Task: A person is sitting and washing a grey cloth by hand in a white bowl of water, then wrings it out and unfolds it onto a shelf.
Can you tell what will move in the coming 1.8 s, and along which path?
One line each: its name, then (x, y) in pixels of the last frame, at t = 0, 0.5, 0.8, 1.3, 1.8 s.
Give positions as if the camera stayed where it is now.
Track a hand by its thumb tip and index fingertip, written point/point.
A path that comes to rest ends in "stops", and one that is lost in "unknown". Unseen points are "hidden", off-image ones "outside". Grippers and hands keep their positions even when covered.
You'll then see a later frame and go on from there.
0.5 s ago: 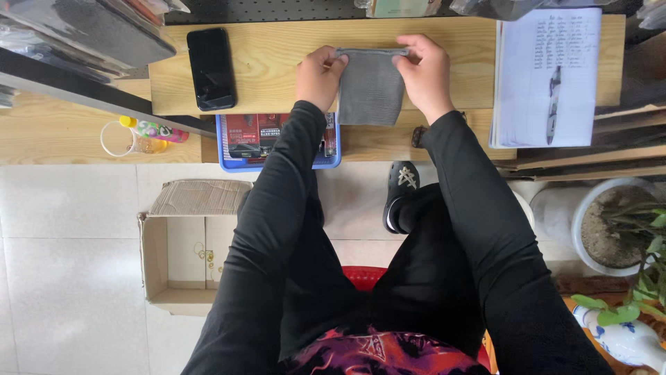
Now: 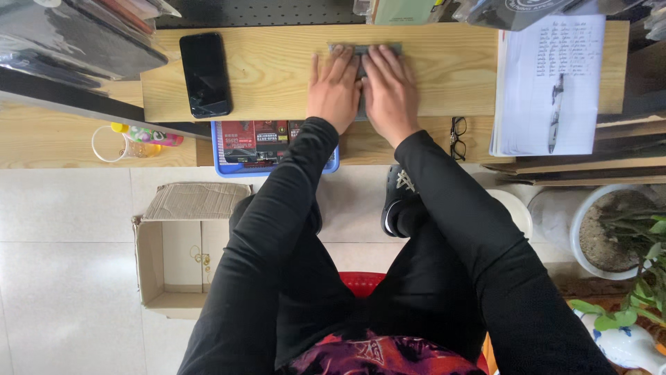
folded grey cloth: (363, 82) (366, 82) (367, 80) (349, 100) (365, 123)
left hand: (356, 82)/(353, 59) (362, 93)/(347, 51) (311, 60)/(306, 29) (302, 112)/(303, 83) (341, 110)/(331, 105)
right hand: (369, 78)/(368, 55) (368, 92)/(384, 50) (338, 110)/(354, 61) (330, 131)/(325, 108) (396, 103)/(390, 103)

